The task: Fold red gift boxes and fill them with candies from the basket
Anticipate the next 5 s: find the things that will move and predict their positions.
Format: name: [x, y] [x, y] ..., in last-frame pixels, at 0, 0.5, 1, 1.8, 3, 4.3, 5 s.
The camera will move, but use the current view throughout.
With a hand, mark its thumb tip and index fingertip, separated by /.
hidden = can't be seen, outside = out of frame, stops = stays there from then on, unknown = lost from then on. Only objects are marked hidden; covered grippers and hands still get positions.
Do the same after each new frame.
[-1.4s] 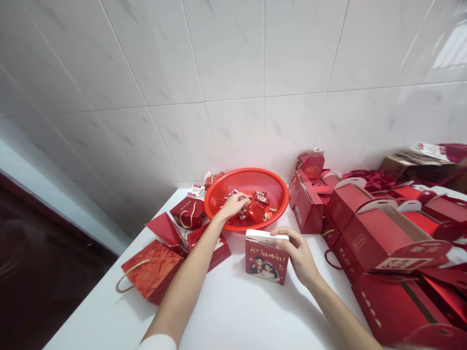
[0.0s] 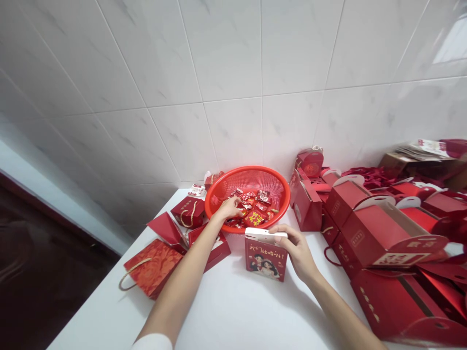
left hand: [242, 216]/[241, 203] [241, 218]/[243, 204] [241, 205]/[244, 197] [246, 202]/[246, 191] [251, 220]/[249, 206] [249, 194]/[245, 195] [242, 189]/[241, 191]

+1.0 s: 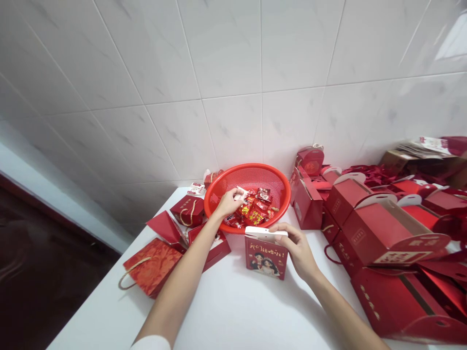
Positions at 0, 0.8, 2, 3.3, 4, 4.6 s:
left hand: [241, 203]/[244, 196] [245, 200]/[246, 190] [251, 218]/[248, 205] [249, 192]/[245, 193] [242, 188]/[241, 190] [249, 224]/[248, 217]

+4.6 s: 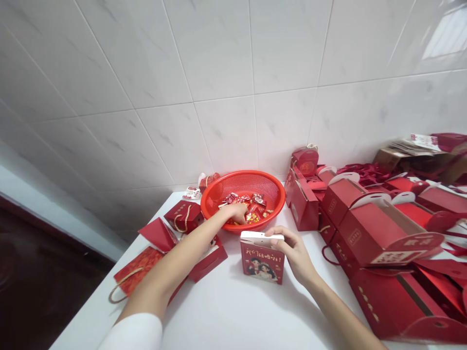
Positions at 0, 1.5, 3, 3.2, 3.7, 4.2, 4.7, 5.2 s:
red gift box with wedding couple picture: [262, 259] [263, 259] [270, 255] [270, 254] [270, 253] [267, 254] [269, 258] [267, 258]
handful of red and gold wrapped candies: hidden [243, 206] [264, 228] [261, 232] [251, 229] [257, 218] [273, 232] [277, 235]
left hand: [245, 228]/[245, 221] [246, 214]/[242, 210] [275, 230]/[271, 232] [271, 234]/[262, 236] [272, 203]/[268, 216] [254, 198]/[264, 190] [274, 213]/[274, 211] [269, 233]/[273, 238]
right hand: [272, 240]/[268, 239] [271, 241]/[268, 239] [281, 228]/[276, 222] [282, 228]/[276, 221] [280, 230]/[272, 231] [275, 239]/[267, 226] [274, 242]/[267, 222] [273, 243]/[268, 222]

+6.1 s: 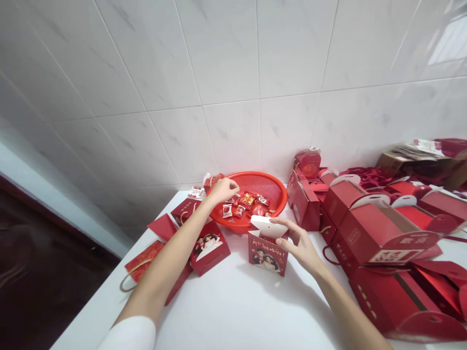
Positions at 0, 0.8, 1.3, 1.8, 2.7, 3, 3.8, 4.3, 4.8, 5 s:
red gift box with wedding couple picture: [268, 250] [267, 249] [267, 250] [267, 251] [266, 247] [266, 248] [265, 251] [310, 253] [319, 236] [319, 235]
small red wrapped candy: hidden [233, 206] [239, 187] [252, 216] hidden hidden hidden hidden hidden hidden
left hand: [236, 190]/[239, 194] [239, 208]/[236, 205] [247, 194]/[247, 190] [263, 230]/[269, 214] [254, 230]/[260, 229] [257, 235]/[260, 233] [255, 233]/[260, 234] [236, 236]/[239, 234] [193, 220]/[196, 222] [190, 232]/[191, 233]
right hand: [274, 238]/[270, 221] [276, 237]/[270, 222] [275, 236]/[270, 222] [275, 235]/[270, 222] [274, 229]/[268, 229] [276, 228]/[268, 231] [274, 238]/[272, 241] [329, 244]/[323, 243] [327, 234]/[330, 222] [321, 238]/[327, 223]

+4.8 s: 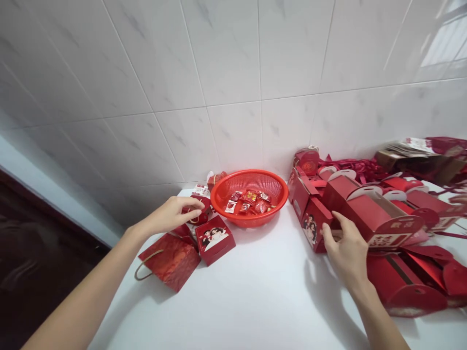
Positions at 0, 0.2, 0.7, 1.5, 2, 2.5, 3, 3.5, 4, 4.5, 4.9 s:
red gift box with wedding couple picture: [215, 239] [215, 239] [217, 239] [246, 265] [251, 252] [261, 245] [263, 262] [262, 252] [261, 251] [262, 250] [261, 247]
red and gold candy packets: hidden hidden hidden hidden hidden hidden hidden hidden [251, 195] [244, 181] [257, 190]
left hand: [204, 210]/[205, 214] [200, 222]/[200, 225] [208, 235]/[206, 235] [230, 251]/[232, 243] [238, 235]/[244, 237] [264, 244]/[267, 247] [263, 235]/[264, 235] [255, 201]/[258, 203] [253, 194]/[250, 190] [243, 180]/[243, 177] [253, 190]/[253, 185]
right hand: [325, 222]/[328, 212] [320, 224]/[325, 211] [280, 236]/[275, 232] [261, 253]/[262, 257] [265, 245]/[263, 242] [270, 229]/[271, 240] [275, 235]/[269, 234] [275, 238]/[268, 235] [274, 238]/[266, 236] [272, 237]/[262, 239] [272, 239]/[264, 231]

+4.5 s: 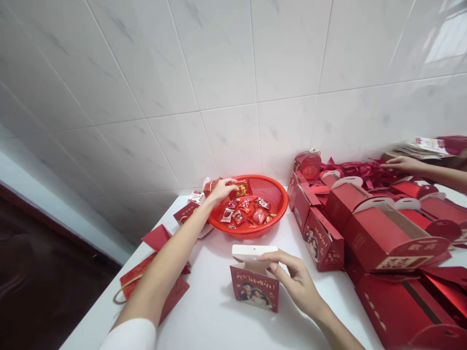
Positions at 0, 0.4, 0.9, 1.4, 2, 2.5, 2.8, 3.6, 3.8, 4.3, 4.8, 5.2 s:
red gift box with wedding couple picture: [255, 280] [256, 273] [255, 274] [254, 275] [253, 268] [253, 267] [253, 266] [254, 267] [253, 268] [252, 270] [250, 275] [251, 276]
red and gold candy packets: [240, 190] [252, 203] [254, 249] [253, 251] hidden hidden hidden hidden hidden hidden hidden hidden
handful of red wrapped candies: hidden hidden hidden hidden hidden hidden hidden [246, 206] [247, 201] [247, 221] [245, 235] [248, 239]
left hand: [239, 189]/[240, 185] [247, 204]/[248, 196] [243, 248]/[262, 247] [247, 248]/[261, 251] [252, 215]/[255, 220] [269, 207]/[268, 203] [259, 203]/[258, 199] [252, 211]/[250, 208] [251, 206]/[247, 205] [257, 229]/[259, 226] [254, 239]/[258, 239] [257, 246]/[261, 245]
right hand: [269, 261]/[257, 261] [269, 262]/[261, 250] [259, 275]/[260, 246] [259, 277]/[259, 246] [260, 276]/[259, 250] [259, 277]/[257, 250] [259, 277]/[257, 250] [260, 275]/[257, 251] [267, 266]/[257, 251] [267, 256]/[257, 244] [265, 260]/[257, 253] [263, 262]/[259, 248]

